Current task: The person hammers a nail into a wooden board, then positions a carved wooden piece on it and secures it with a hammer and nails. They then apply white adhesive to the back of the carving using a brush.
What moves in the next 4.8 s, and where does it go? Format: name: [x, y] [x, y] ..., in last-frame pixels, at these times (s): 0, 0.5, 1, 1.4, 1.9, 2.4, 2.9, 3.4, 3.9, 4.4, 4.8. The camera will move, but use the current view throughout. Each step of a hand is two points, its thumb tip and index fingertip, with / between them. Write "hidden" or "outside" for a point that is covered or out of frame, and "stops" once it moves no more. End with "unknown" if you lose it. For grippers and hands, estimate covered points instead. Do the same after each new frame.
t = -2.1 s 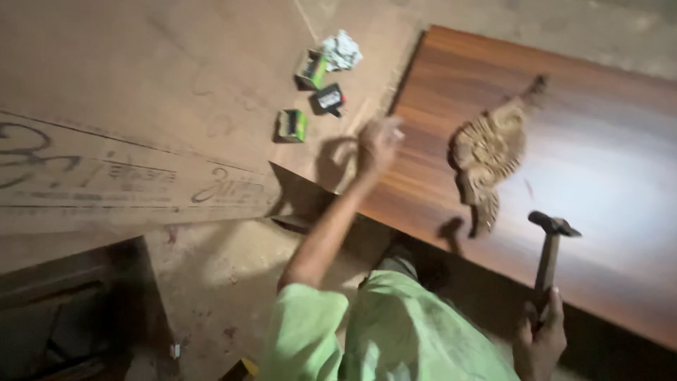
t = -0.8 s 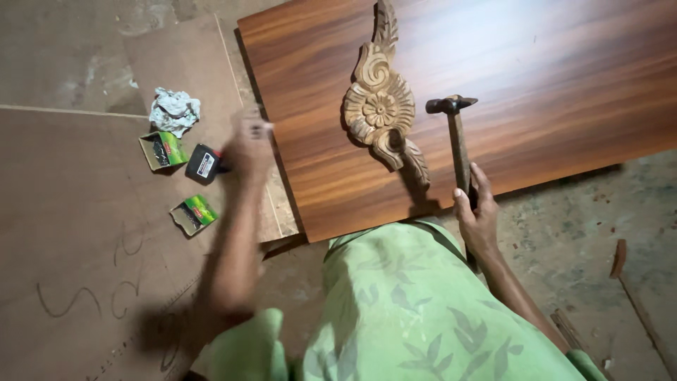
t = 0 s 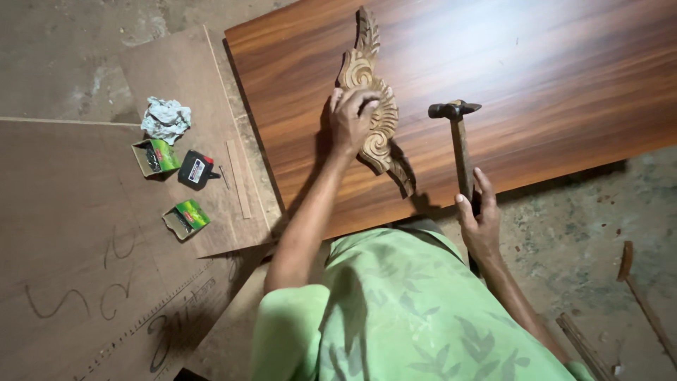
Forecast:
hammer with wooden handle: [463, 167] [461, 165] [446, 160] [431, 150] [424, 146] [419, 139] [433, 132] [442, 131] [436, 148] [427, 158] [433, 166]
left hand: [374, 100]/[376, 96] [378, 103]/[381, 100] [383, 109]/[382, 103] [379, 109]/[379, 99] [368, 112]/[377, 102] [369, 105]/[365, 84] [367, 107]/[365, 84] [359, 104]/[350, 78] [148, 151]/[145, 143] [162, 155]/[156, 160] [150, 157]/[141, 156]
right hand: [459, 197]/[476, 169] [460, 196]/[474, 169] [451, 188]/[462, 160] [442, 178]/[444, 150] [439, 176]/[436, 147] [435, 168]/[434, 140] [447, 163]/[448, 144] [452, 169]/[457, 141] [445, 180]/[449, 149] [432, 190]/[442, 162] [436, 195]/[447, 168]

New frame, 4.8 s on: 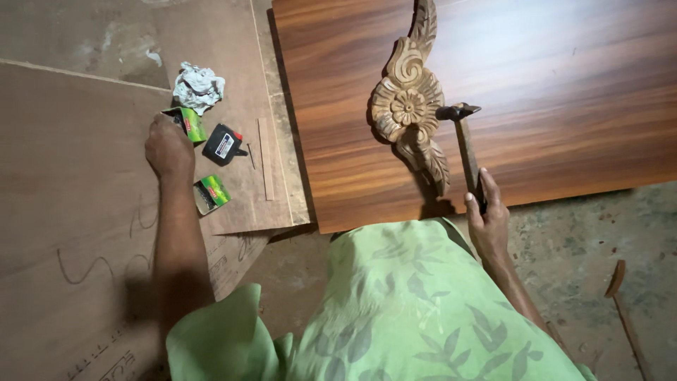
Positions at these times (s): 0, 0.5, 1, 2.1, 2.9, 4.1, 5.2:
hammer with wooden handle: [470, 166] [469, 168] [469, 172] [470, 171] [459, 166] [430, 147] [454, 156]
small nail: hidden hidden [175, 112] [373, 106] [386, 106] hidden hidden
left hand: [175, 123]/[166, 121] [173, 124]/[174, 129] [185, 123]/[179, 124] [370, 110]/[373, 106] [380, 110]/[382, 103] [396, 133]/[371, 88] [388, 112]/[389, 100]
right hand: [468, 195]/[485, 170] [468, 198]/[483, 173] [469, 200]/[484, 175] [469, 199]/[486, 174] [461, 195]/[474, 169] [443, 178]/[448, 150] [461, 190]/[470, 160]

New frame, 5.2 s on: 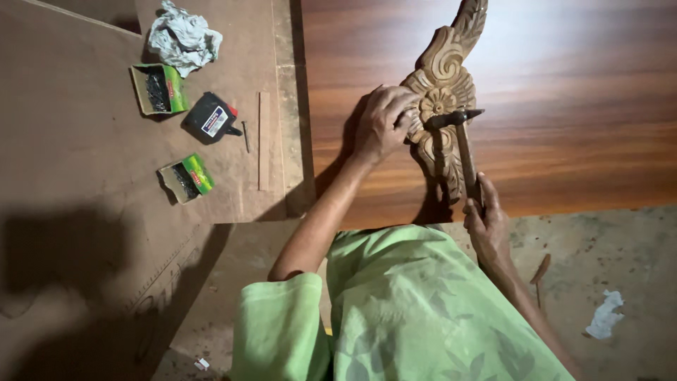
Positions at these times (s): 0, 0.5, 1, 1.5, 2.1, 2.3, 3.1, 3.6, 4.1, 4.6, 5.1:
hammer with wooden handle: [468, 169] [468, 163] [459, 157] [465, 163] [456, 158] [456, 161] [449, 155] [471, 166] [471, 167] [461, 162] [462, 164]
small nail: hidden hidden hidden hidden hidden [164, 69] [303, 88] [385, 99] [395, 91] stops
left hand: [410, 112]/[415, 99] [411, 111]/[417, 108] [407, 105]/[410, 103] [193, 53]/[197, 43] [173, 86]/[167, 88] [169, 86]/[166, 86] [370, 266]/[371, 263] [382, 104]/[384, 101] [393, 90]/[394, 85] [394, 96]/[394, 90] [393, 98]/[393, 91]
right hand: [469, 204]/[483, 176] [473, 205]/[482, 172] [461, 199]/[473, 168] [462, 198]/[473, 171] [457, 192]/[469, 166] [459, 194]/[471, 167] [453, 186]/[466, 160] [468, 197]/[482, 171] [469, 198]/[484, 172] [462, 196]/[476, 169] [463, 198]/[477, 171]

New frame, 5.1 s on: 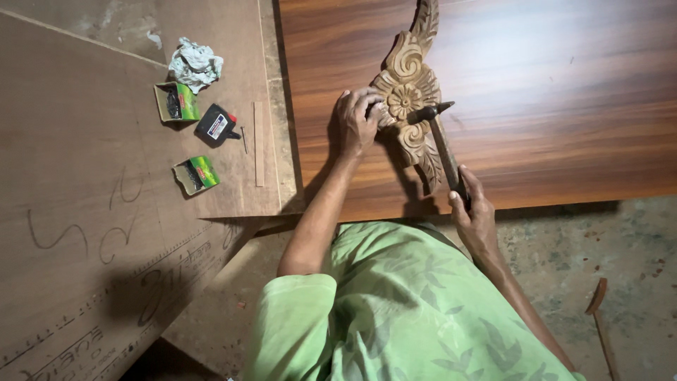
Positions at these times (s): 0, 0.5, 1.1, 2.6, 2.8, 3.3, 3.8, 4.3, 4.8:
small nail: [381, 104] [382, 105] [394, 109] hidden hidden hidden hidden hidden hidden
small nail: hidden hidden hidden hidden hidden hidden [174, 89] [176, 90] [224, 89]
left hand: [377, 107]/[377, 100] [381, 107]/[376, 101] [392, 114]/[394, 106] [344, 120]/[343, 111] [204, 73]/[189, 58] [184, 103]/[177, 104] [182, 103]/[181, 104] [185, 106]/[180, 104] [230, 91]/[211, 69]

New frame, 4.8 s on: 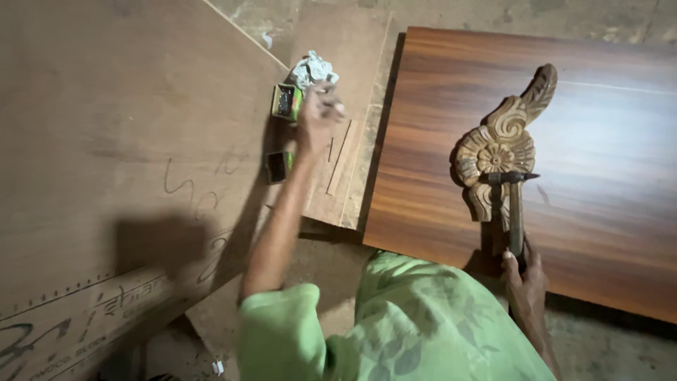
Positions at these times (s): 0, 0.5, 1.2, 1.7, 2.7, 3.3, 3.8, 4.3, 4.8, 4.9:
hammer with wooden handle: [515, 224] [513, 222] [509, 223] [534, 232] [494, 205] [512, 208] [499, 202] [484, 199] [482, 205] [510, 197]
small nail: [328, 101] [394, 119] [413, 124] [451, 151] hidden hidden hidden hidden hidden hidden
left hand: [336, 104]/[329, 82] [389, 117]/[398, 110] [411, 126]/[415, 118] [448, 153]/[450, 147] [440, 157]/[454, 147] [455, 173]/[445, 136] stops
right hand: [508, 254]/[522, 234] [504, 252]/[521, 232] [501, 253]/[518, 233] [519, 260]/[543, 237] [496, 237]/[508, 213] [502, 235]/[523, 217] [509, 238]/[507, 221] [491, 235]/[501, 208] [490, 244]/[501, 215] [507, 238]/[519, 219]

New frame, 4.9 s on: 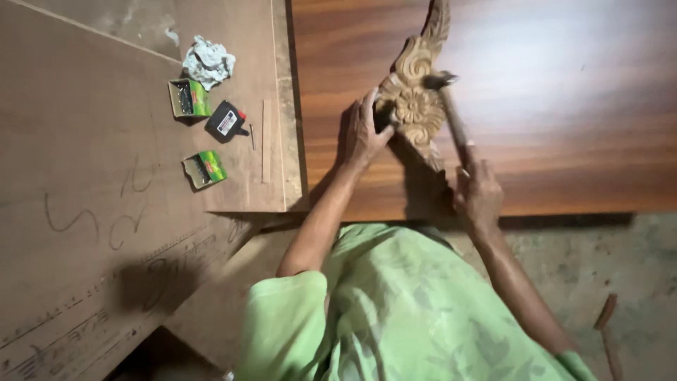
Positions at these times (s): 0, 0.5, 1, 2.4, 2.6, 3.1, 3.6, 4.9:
hammer with wooden handle: [457, 132] [578, 83] [565, 75] stops
carved wooden floral ornament: [413, 104] [420, 102] [428, 87] outside outside outside outside outside
left hand: [395, 125]/[375, 88] [401, 128]/[378, 91] [401, 112]/[377, 85] outside outside outside outside outside
right hand: [466, 174]/[472, 151] [579, 95]/[588, 74] [427, 114]/[445, 99] outside outside outside outside outside

